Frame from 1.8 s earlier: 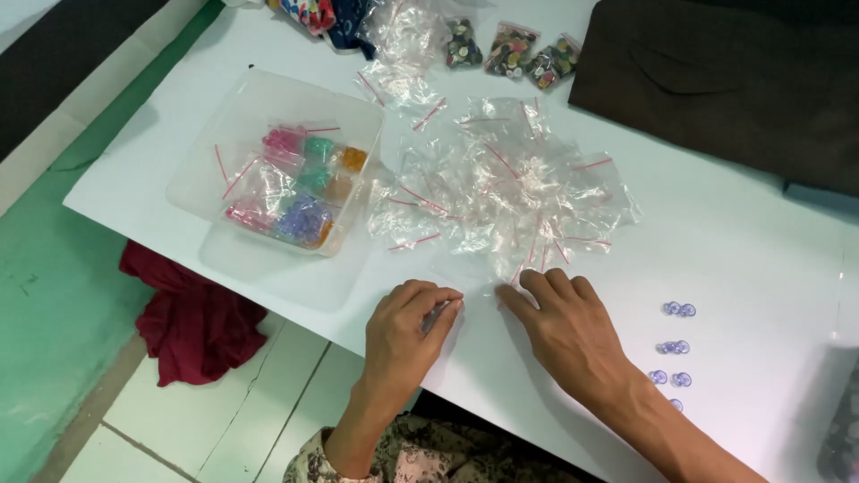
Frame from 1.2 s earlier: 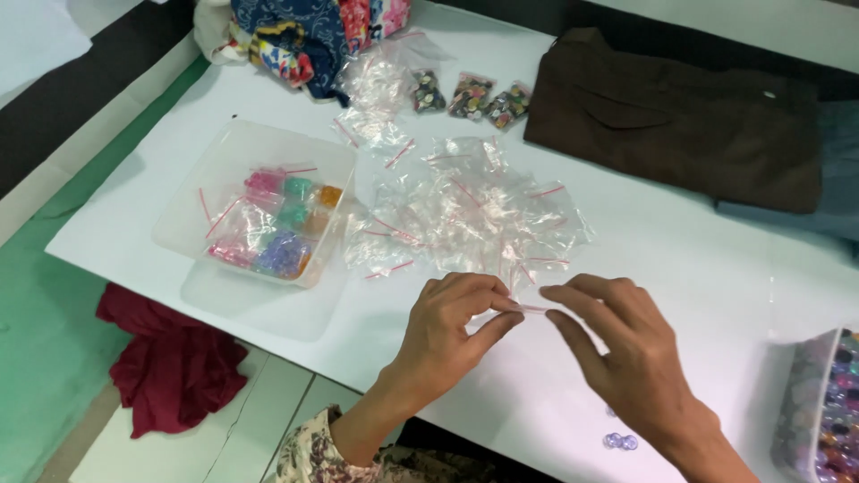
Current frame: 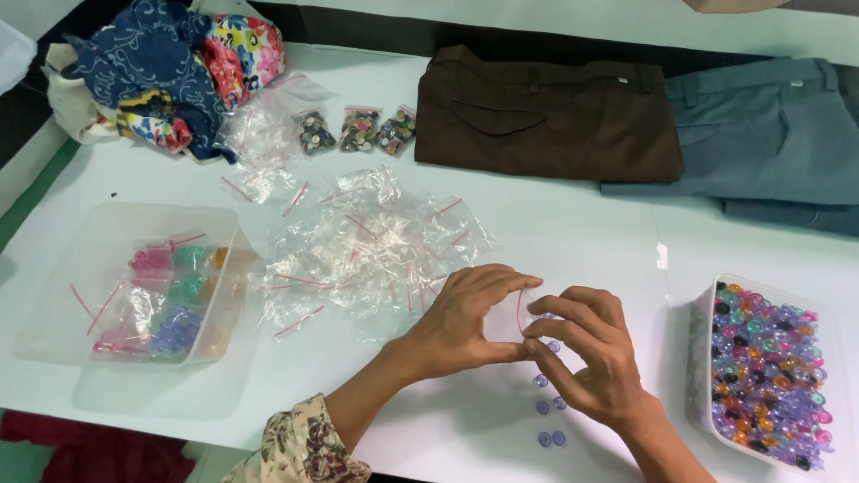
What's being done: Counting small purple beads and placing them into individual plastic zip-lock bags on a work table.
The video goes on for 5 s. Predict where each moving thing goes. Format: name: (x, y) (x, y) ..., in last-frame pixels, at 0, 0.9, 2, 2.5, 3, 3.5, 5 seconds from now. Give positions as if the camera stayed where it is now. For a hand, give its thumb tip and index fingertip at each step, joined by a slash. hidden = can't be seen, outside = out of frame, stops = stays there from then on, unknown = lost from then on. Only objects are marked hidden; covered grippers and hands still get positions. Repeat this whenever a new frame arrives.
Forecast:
pair of purple beads: (544, 314) (544, 314) (522, 308) hidden hidden hidden hidden
pair of purple beads: (552, 346) (552, 346) (552, 346) (544, 345) (533, 345) (535, 344) hidden
pair of purple beads: (544, 381) (544, 381) (544, 381) (544, 381) (544, 381) (544, 381) (523, 374)
left hand: (534, 356)/(540, 287) (525, 328)/(528, 273) (529, 336)/(535, 283) (524, 327)/(530, 275) (526, 328)/(528, 275) (527, 330)/(530, 277) (530, 345)/(539, 295)
right hand: (530, 337)/(529, 336) (568, 293)/(563, 281) (535, 318)/(537, 297) (553, 339)/(553, 326) (526, 363)/(523, 352) (535, 359)/(530, 344) (520, 383)/(522, 374)

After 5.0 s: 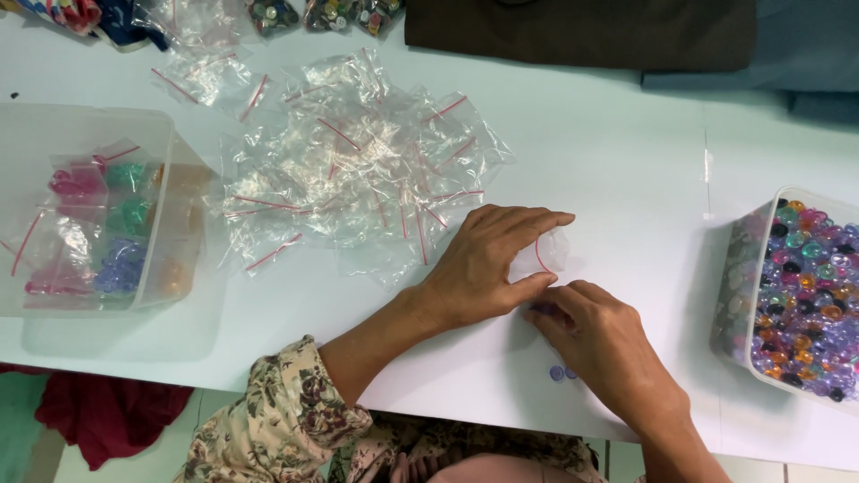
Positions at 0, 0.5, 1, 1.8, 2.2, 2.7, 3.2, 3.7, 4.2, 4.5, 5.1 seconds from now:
small clear zip-lock bag with red seal: (542, 254) (548, 266) (552, 272) (554, 273) (557, 279) (556, 279) (560, 278) (559, 282) (543, 264) (532, 250) (552, 222)
pair of purple beads: (540, 309) (593, 285) hidden hidden hidden hidden hidden hidden hidden hidden hidden
pair of purple beads: (565, 337) (565, 337) (565, 337) (536, 334) (596, 297) hidden hidden hidden hidden hidden hidden
pair of purple beads: (564, 373) (564, 373) (564, 373) (564, 373) (564, 373) (564, 373) (523, 377) (582, 340) hidden hidden hidden
left hand: (551, 279)/(568, 220) (555, 291)/(576, 233) (559, 300)/(586, 241) (558, 301)/(587, 240) (562, 307)/(589, 243) (564, 309)/(590, 245) (562, 307)/(590, 243) (564, 312)/(593, 245) (562, 294)/(590, 226) (534, 250)/(573, 206) (541, 220)/(567, 204)
right hand: (535, 318)/(537, 307) (583, 290)/(591, 284) (598, 294)/(602, 276) (529, 347)/(531, 332) (589, 304)/(595, 295) (606, 319)/(609, 296) (520, 385)/(523, 366) (578, 349)/(584, 338) (621, 252)/(622, 235) (574, 255)/(569, 215) (562, 234)/(561, 238)

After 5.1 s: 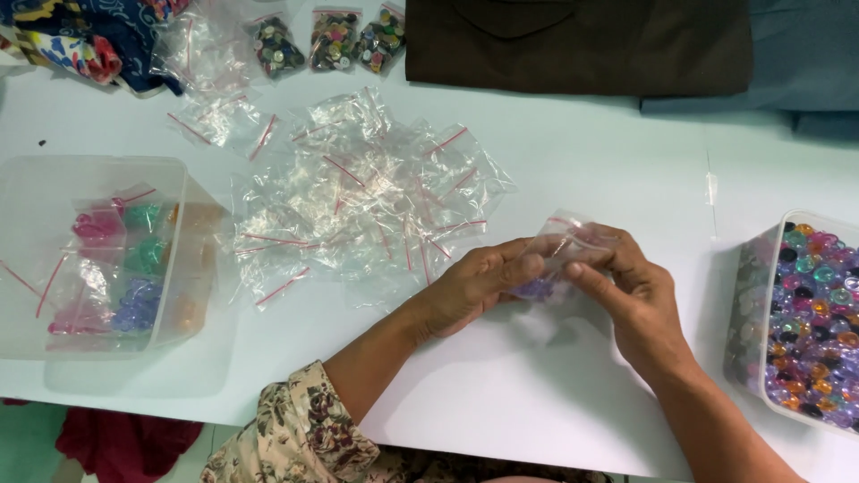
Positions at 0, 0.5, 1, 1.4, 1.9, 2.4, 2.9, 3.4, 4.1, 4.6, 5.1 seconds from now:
small clear zip-lock bag with red seal: (554, 259) (570, 255) (578, 250) (589, 251) (576, 246) (578, 244) (567, 254) (572, 248) (577, 260) (570, 258) (579, 269)
left hand: (541, 262)/(569, 240) (559, 300)/(560, 238) (555, 298)/(549, 277) (557, 278)/(557, 273) (540, 259)/(539, 271) (541, 263)/(541, 266) (551, 278)/(542, 275) (549, 269)/(545, 270) (554, 279)/(551, 271) (554, 289)/(550, 281) (554, 294)/(552, 294)
right hand: (565, 270)/(564, 273) (560, 286)/(561, 272) (575, 274)/(564, 268) (588, 276)/(585, 283) (585, 273)/(575, 276) (582, 272)/(573, 263) (566, 284)/(563, 282) (577, 273)/(571, 283) (565, 281)/(568, 279) (587, 269)/(584, 269) (598, 273)/(599, 271)

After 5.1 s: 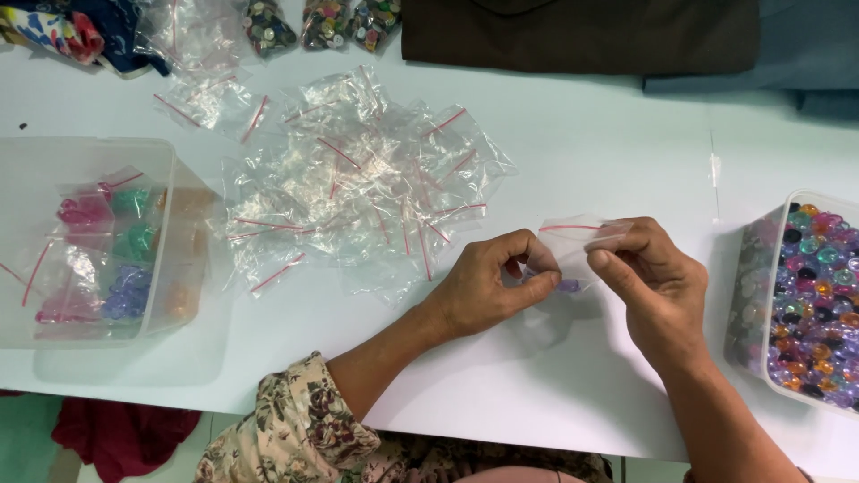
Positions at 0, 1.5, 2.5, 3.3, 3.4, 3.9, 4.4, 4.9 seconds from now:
small clear zip-lock bag with red seal: (577, 254) (565, 259) (554, 261) (551, 262) (556, 264) (559, 274) (557, 283) (159, 310)
left hand: (552, 279)/(550, 279) (549, 256)/(541, 254) (541, 251)/(536, 247) (542, 254)/(539, 251) (548, 261)/(546, 260) (550, 273)/(548, 270) (532, 310)/(524, 310) (62, 342)/(81, 332)
right hand: (597, 258)/(598, 255) (546, 280)/(548, 264) (540, 277)/(535, 267) (580, 266)/(575, 258) (580, 270)/(579, 253) (578, 275)/(584, 267) (572, 289)/(572, 282) (199, 274)/(196, 258)

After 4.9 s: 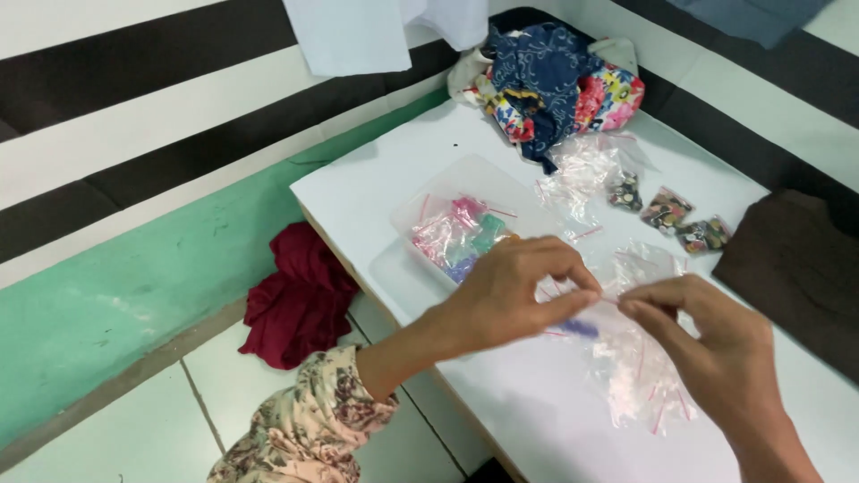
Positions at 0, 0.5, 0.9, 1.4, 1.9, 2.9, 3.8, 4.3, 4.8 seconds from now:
small clear zip-lock bag with red seal: (591, 311) (458, 226) (454, 261) stops
left hand: (596, 299)/(588, 298) (446, 203)/(445, 205) (442, 217)/(436, 188) (731, 380)/(734, 391) outside outside outside outside outside
right hand: (625, 311)/(625, 301) (472, 202)/(471, 194) (508, 225)/(497, 185) outside/(846, 414) outside outside outside outside outside

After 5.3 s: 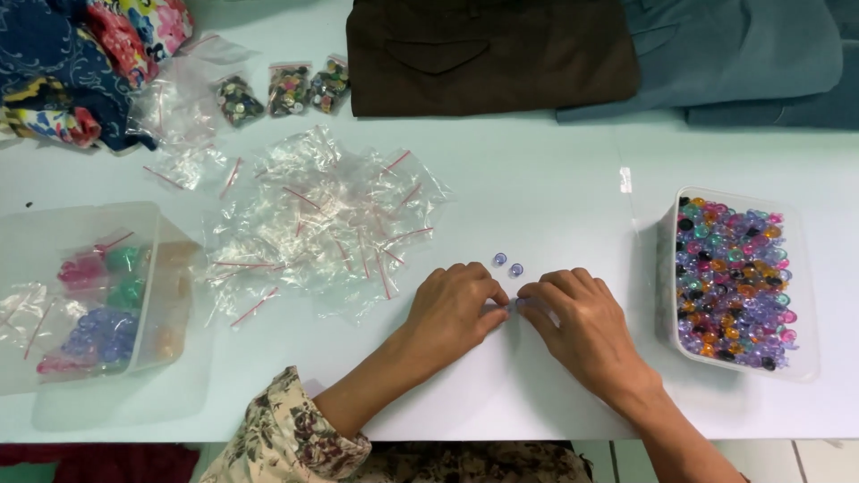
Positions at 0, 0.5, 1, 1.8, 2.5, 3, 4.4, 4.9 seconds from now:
purple bead: hidden hidden hidden (562, 309) (526, 326) (503, 338) stops
purple bead: hidden hidden hidden (613, 333) (546, 337) (506, 340) stops
left hand: (504, 313)/(503, 303) (586, 308)/(590, 293) (713, 296)/(705, 293) (555, 313)/(552, 310) (545, 334)/(549, 313) (677, 296)/(691, 297) (542, 370)/(544, 346) (649, 337)/(662, 340)
right hand: (524, 309)/(524, 295) (606, 320)/(613, 305) (739, 312)/(752, 300) (619, 341)/(627, 332) (573, 350)/(578, 335) (734, 328)/(744, 310) (563, 387)/(565, 364) (717, 344)/(717, 325)

